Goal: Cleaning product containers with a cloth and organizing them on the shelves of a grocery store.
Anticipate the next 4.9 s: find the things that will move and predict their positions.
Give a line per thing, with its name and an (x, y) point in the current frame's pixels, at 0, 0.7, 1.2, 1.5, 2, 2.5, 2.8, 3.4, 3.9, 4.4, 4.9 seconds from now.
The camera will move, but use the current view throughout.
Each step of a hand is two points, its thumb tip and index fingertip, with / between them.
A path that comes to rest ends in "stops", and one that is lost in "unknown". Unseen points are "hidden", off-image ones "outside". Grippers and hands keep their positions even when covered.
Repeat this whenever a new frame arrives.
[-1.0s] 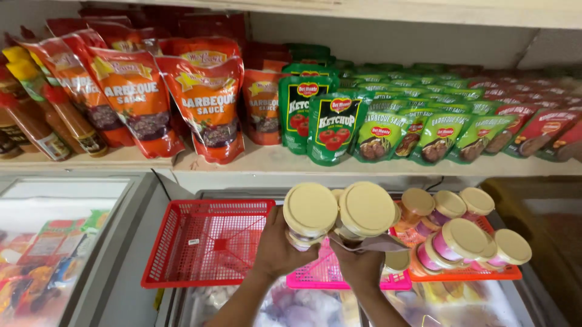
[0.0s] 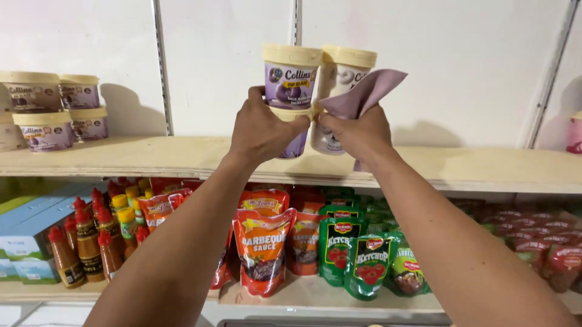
stack of two tubs, purple Collins tub on top: (291, 100) (281, 111) (267, 84) stops
stack of two white Collins tubs: (340, 98) (320, 113) (318, 111) (318, 111) hidden hidden hidden hidden hidden hidden hidden
stack of white and yellow Collins tubs: hidden hidden (351, 322) (351, 322) (351, 322) outside outside outside (377, 296) (315, 130) (291, 100)
stack of white and pink Collins tubs: hidden hidden (380, 311) (380, 311) (380, 311) (385, 312) (382, 313) outside (436, 289) (393, 123) (343, 101)
mauve cleaning cloth: (366, 95) (332, 112) (335, 132) (367, 249) outside outside outside outside outside (396, 129) (349, 106)
left hand: (306, 118)/(268, 93) (295, 127)/(264, 114) (324, 152)/(299, 115) (362, 256)/(352, 229) outside/(352, 307) outside/(330, 320) outside/(333, 325) outside (385, 326)/(361, 286) (337, 146)/(308, 123) (308, 117)/(283, 112)
right hand: (322, 117)/(341, 114) (308, 135)/(332, 115) (339, 154)/(350, 120) (370, 255)/(378, 241) outside outside outside outside (398, 321)/(419, 290) (364, 155)/(374, 137) (321, 125)/(334, 118)

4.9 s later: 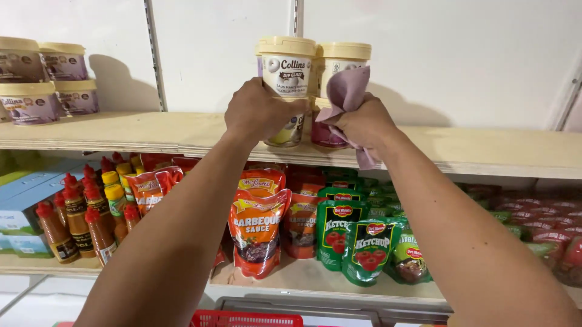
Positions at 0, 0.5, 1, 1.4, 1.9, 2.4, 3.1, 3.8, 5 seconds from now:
stack of white and yellow Collins tubs: (286, 91) (282, 87) (282, 81) (295, 112) hidden hidden hidden hidden hidden
stack of white and pink Collins tubs: (339, 93) (323, 90) (323, 82) (334, 110) hidden hidden hidden hidden hidden
stack of two yellow-label tubs: outside outside outside outside outside outside outside outside (282, 75)
stack of two yellow-label tubs: outside outside outside outside outside outside (425, 323) outside (350, 76)
mauve cleaning cloth: (348, 95) (330, 96) (326, 96) (353, 147) (416, 283) outside outside hidden (371, 73)
left hand: (304, 108)/(280, 102) (300, 104)/(274, 98) (298, 114)/(254, 80) (352, 157)/(337, 120) (420, 303)/(416, 269) outside outside outside (282, 92)/(257, 70)
right hand: (319, 116)/(333, 108) (319, 121)/(328, 99) (313, 125)/(360, 100) (359, 147)/(356, 129) (424, 285)/(415, 258) outside outside outside (322, 94)/(341, 64)

